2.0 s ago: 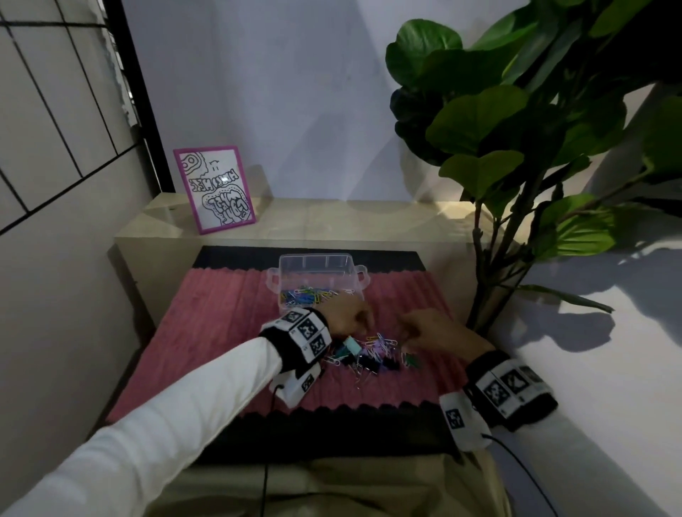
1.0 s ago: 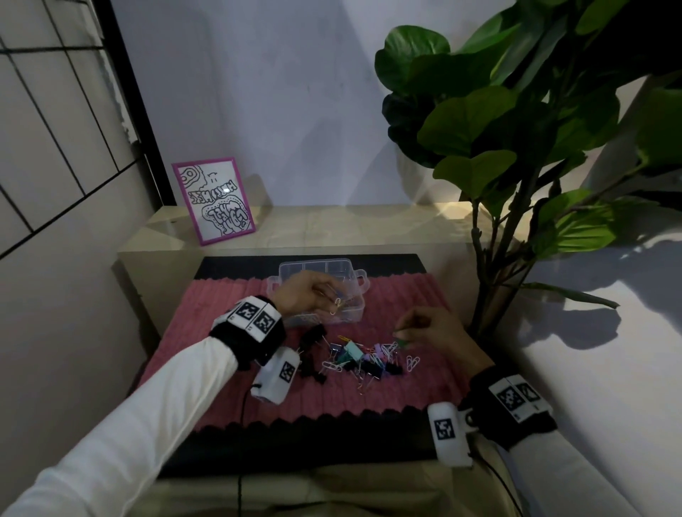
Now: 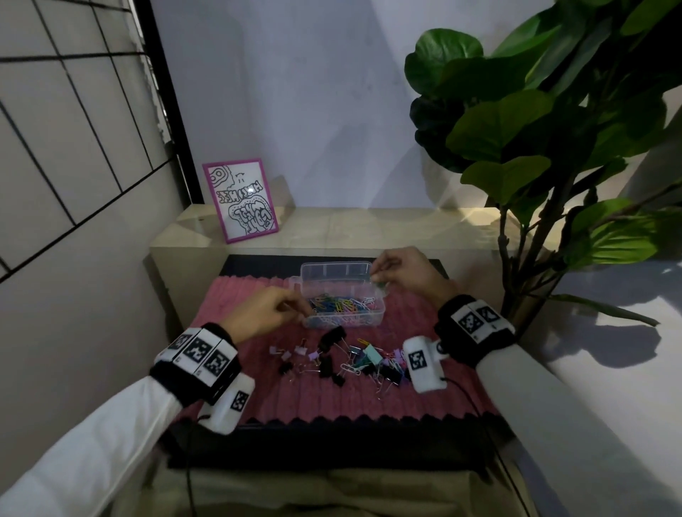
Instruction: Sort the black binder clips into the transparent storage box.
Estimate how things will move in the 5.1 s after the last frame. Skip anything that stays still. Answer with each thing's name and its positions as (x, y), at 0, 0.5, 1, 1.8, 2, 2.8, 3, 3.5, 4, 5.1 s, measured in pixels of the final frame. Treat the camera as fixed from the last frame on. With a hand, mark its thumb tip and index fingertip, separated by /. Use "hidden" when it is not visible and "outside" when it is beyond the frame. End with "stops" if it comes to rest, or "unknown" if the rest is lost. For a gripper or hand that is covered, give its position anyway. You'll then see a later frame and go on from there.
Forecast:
small purple binder clip: hidden hidden hidden (419, 331) (414, 329) (405, 344) stops
green paper clips: hidden hidden hidden hidden hidden (352, 351) (341, 331) hidden hidden hidden
white and pink paper clips: hidden hidden hidden hidden hidden hidden hidden hidden (413, 355) (411, 317)
left hand: (300, 315)/(311, 312) (348, 334)/(360, 329) (352, 335)/(360, 328) (360, 358)/(371, 333) (363, 361)/(364, 338) (356, 342)/(358, 329) (351, 329)/(352, 313) (339, 283)/(337, 284) (385, 323)/(391, 325) (330, 287)/(335, 286)
right hand: (374, 280)/(373, 275) (372, 283)/(366, 285) (385, 360)/(378, 348) (408, 320)/(408, 316) (406, 311)/(404, 306) (406, 312)/(399, 305) (399, 321)/(395, 319) (367, 290)/(358, 286) (420, 374)/(408, 343) (410, 322)/(411, 318)

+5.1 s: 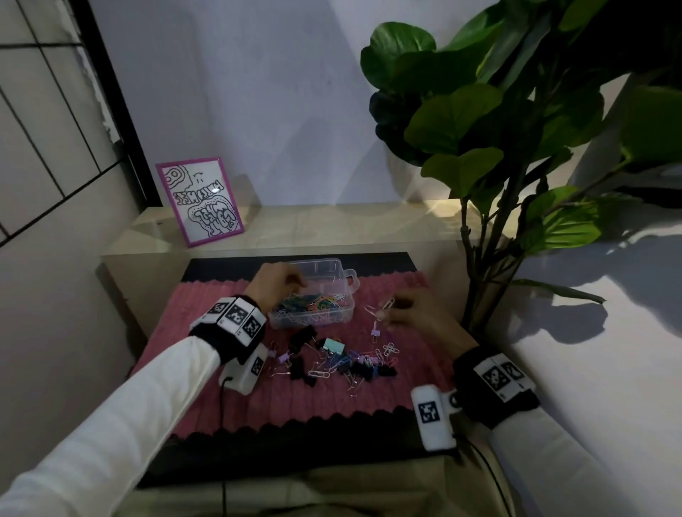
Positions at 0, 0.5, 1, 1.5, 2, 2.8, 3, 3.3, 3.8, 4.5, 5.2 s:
white and pink paper clips: (379, 311) (329, 269) hidden hidden hidden hidden hidden hidden hidden hidden hidden
white and pink paper clips: (390, 350) (390, 350) (390, 350) (390, 351) (406, 351) (388, 328) (367, 305) (329, 272) hidden hidden hidden
blue paper clip: hidden hidden hidden hidden (336, 335) (300, 291) hidden hidden hidden hidden hidden
left hand: (297, 286)/(302, 285) (273, 308)/(286, 310) (315, 352)/(328, 354) (346, 368)/(364, 344) (337, 343)/(336, 337) (294, 293)/(306, 288) (290, 290)/(297, 286) (291, 290)/(302, 285) (335, 346)/(349, 346) (342, 361)/(342, 357) (382, 365)/(378, 355)
right hand: (379, 316)/(379, 312) (325, 283)/(322, 279) (371, 283)/(365, 282) (390, 371)/(381, 349) (397, 346)/(396, 340) (384, 327)/(383, 322) (368, 306)/(366, 303) (330, 278)/(327, 274) (385, 341)/(376, 342) (396, 366)/(393, 362) (398, 349)/(397, 346)

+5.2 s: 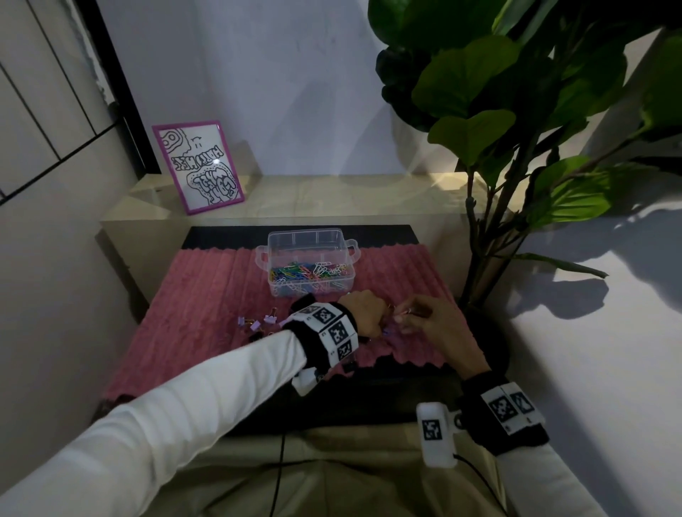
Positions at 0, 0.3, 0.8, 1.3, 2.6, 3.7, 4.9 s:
pale pink paper clip: (403, 313) (411, 313) (409, 321) (326, 250) hidden hidden hidden
left hand: (380, 333)/(377, 324) (380, 328)/(376, 325) (335, 287)/(337, 288) (297, 254)/(296, 252) (325, 325)/(328, 319) (276, 258)/(291, 258) (329, 317)/(336, 303)
right hand: (397, 318)/(396, 315) (402, 315)/(403, 312) (404, 324)/(402, 322) (330, 249)/(327, 246) (379, 321)/(373, 320) (364, 308)/(357, 306) (332, 333)/(337, 319)

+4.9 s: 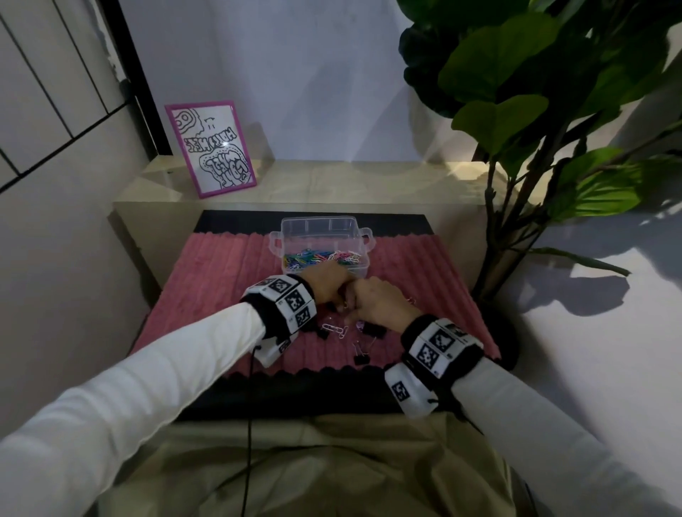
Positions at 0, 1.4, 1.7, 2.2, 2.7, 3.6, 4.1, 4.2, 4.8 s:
pink paper clip: hidden (382, 322) (387, 302) (368, 233) hidden hidden hidden hidden hidden
yellow paper clip: hidden hidden hidden (381, 325) (381, 325) (392, 283) (370, 278) (371, 275) (404, 267)
left hand: (342, 305)/(350, 292) (312, 261)/(310, 254) (298, 240)/(290, 235) (306, 253)/(308, 249) (262, 276)/(285, 273) (383, 291)/(385, 277) (362, 284)/(369, 275) (361, 283)/(367, 274) (317, 297)/(323, 294)
right hand: (345, 322)/(350, 308) (388, 328)/(382, 321) (390, 306)/(390, 302) (370, 244)/(370, 242) (363, 257)/(349, 258) (389, 290)/(392, 282) (377, 282)/(374, 273) (376, 280)/(373, 270) (403, 267)/(401, 264)

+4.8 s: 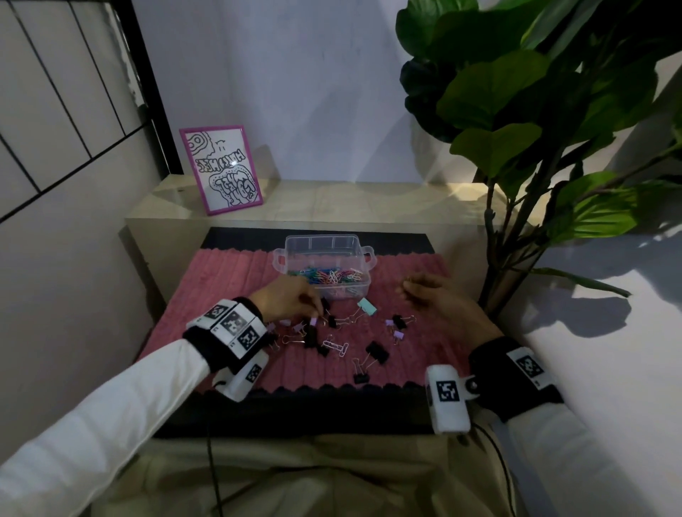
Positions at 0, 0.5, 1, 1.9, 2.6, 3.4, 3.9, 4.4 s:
yellow paper clip: (404, 286) (347, 246) hidden hidden hidden hidden hidden hidden
large black binder clip: (377, 352) (377, 352) (377, 352) (419, 312) (369, 311) (386, 306) (378, 290) (391, 310)
small black binder clip: (361, 377) (361, 377) (361, 377) hidden (354, 315) (357, 347) stops
black binder clip: (310, 337) (310, 337) (310, 337) (264, 286) (270, 290) (305, 339) stops
small lilac binder clip: hidden hidden (299, 328) (254, 307) (276, 314) (273, 300) (271, 291) hidden
left hand: (318, 313)/(324, 311) (244, 295)/(255, 290) (293, 332)/(301, 309) (261, 297)/(271, 297) (281, 308)/(291, 303) (294, 300)/(305, 285) (274, 288)/(292, 283) (264, 328)/(262, 322)
right hand: (402, 286)/(401, 282) (352, 254)/(348, 251) (359, 272)/(351, 268) (417, 307)/(421, 304) (359, 314)/(358, 308) (384, 322)/(380, 303) (375, 287)/(369, 282) (386, 298)/(383, 294)

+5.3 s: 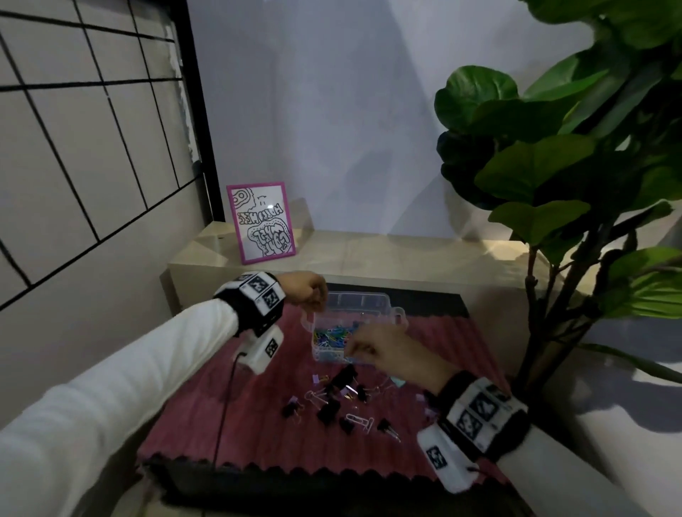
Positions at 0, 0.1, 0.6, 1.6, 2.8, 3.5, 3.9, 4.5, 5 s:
mint green binder clip: (397, 381) (397, 381) (397, 381) (397, 381) (397, 381) (397, 381) (385, 379) (335, 397) (335, 397)
large white paper clips: (360, 422) (360, 422) (360, 422) (360, 422) (360, 422) (363, 401) (255, 385) (206, 430) (226, 407)
left hand: (312, 297)/(323, 302) (329, 295)/(335, 299) (334, 315)/(353, 308) (273, 389)/(281, 389) (344, 406)/(353, 401) (358, 404)/(362, 405) (253, 390)/(257, 381) (199, 437)/(210, 423) (216, 421)/(219, 412)
right hand: (358, 348)/(348, 348) (331, 370)/(321, 366) (311, 394)/(309, 385) (373, 396)/(368, 396) (370, 418)/(362, 407) (436, 405)/(429, 401) (371, 396)/(370, 362) (362, 381)/(352, 371) (426, 415)/(431, 403)

